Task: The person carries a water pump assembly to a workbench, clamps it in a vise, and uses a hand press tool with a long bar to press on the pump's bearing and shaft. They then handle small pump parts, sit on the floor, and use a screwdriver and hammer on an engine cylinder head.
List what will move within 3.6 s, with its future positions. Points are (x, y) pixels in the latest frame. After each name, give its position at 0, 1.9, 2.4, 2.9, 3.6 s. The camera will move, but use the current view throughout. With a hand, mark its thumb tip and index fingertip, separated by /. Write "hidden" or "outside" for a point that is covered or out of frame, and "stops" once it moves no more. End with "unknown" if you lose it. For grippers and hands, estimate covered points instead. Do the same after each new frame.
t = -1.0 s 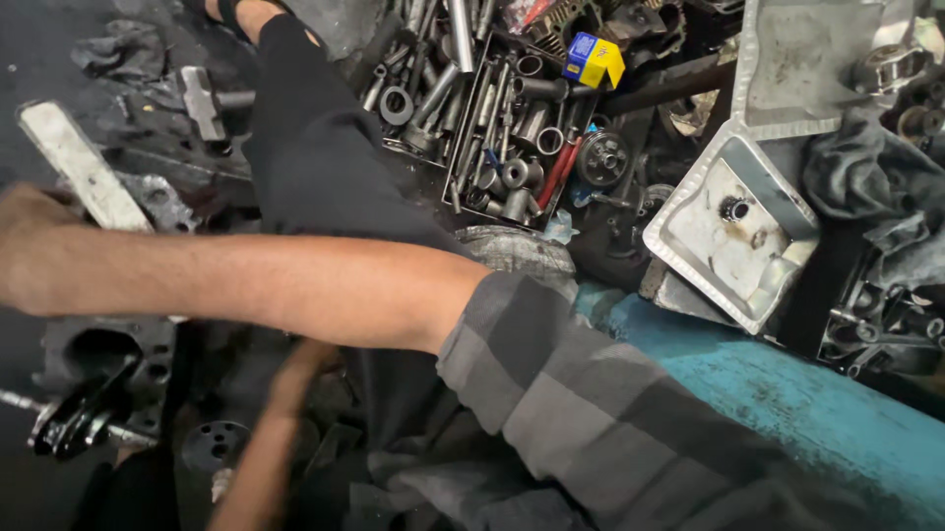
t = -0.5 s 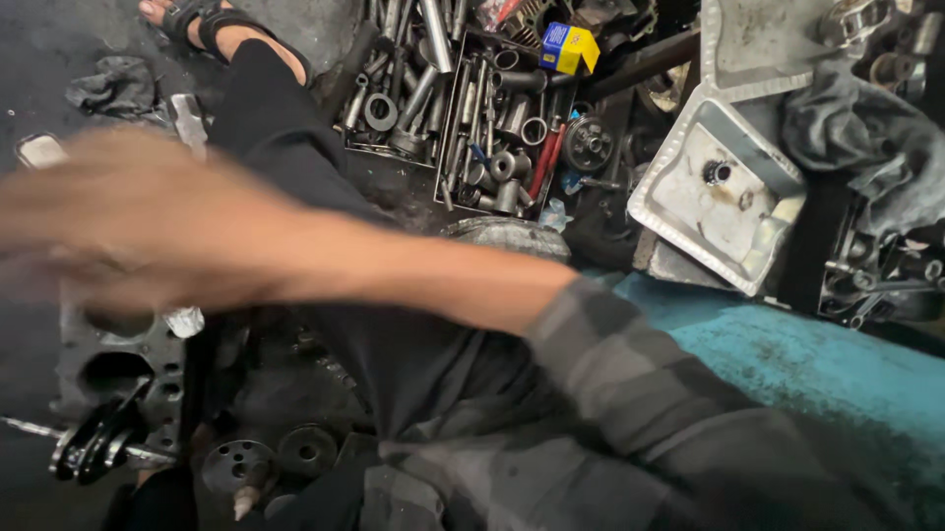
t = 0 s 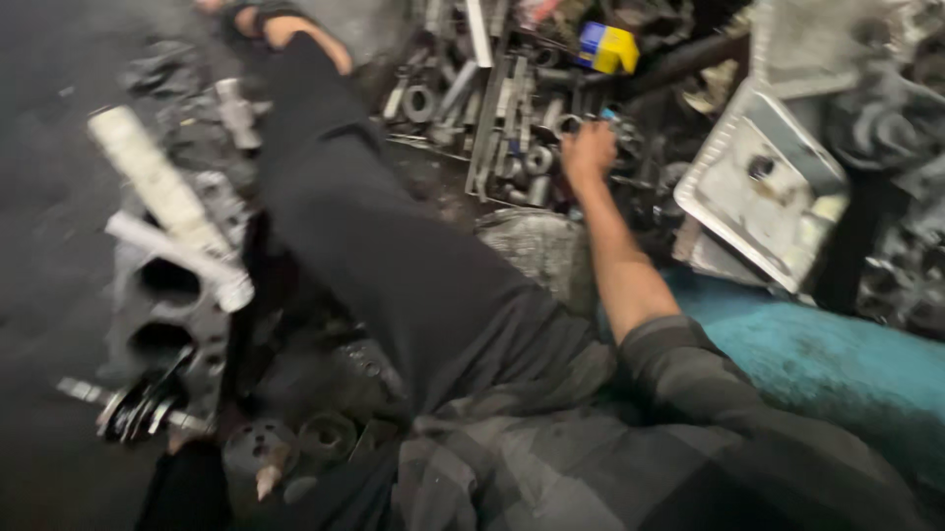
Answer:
red-handled screwdriver: hidden hidden (223, 354) (227, 394) (159, 306)
small dark-handled hammer: hidden hidden outside (182, 476) outside
large wooden-handled hammer: hidden (311, 342) (329, 376) (339, 396) (339, 396)
right hand: (567, 128)/(587, 119) (319, 338)/(310, 331) (336, 391)/(324, 368) (356, 305)/(333, 275) (316, 368)/(309, 329)

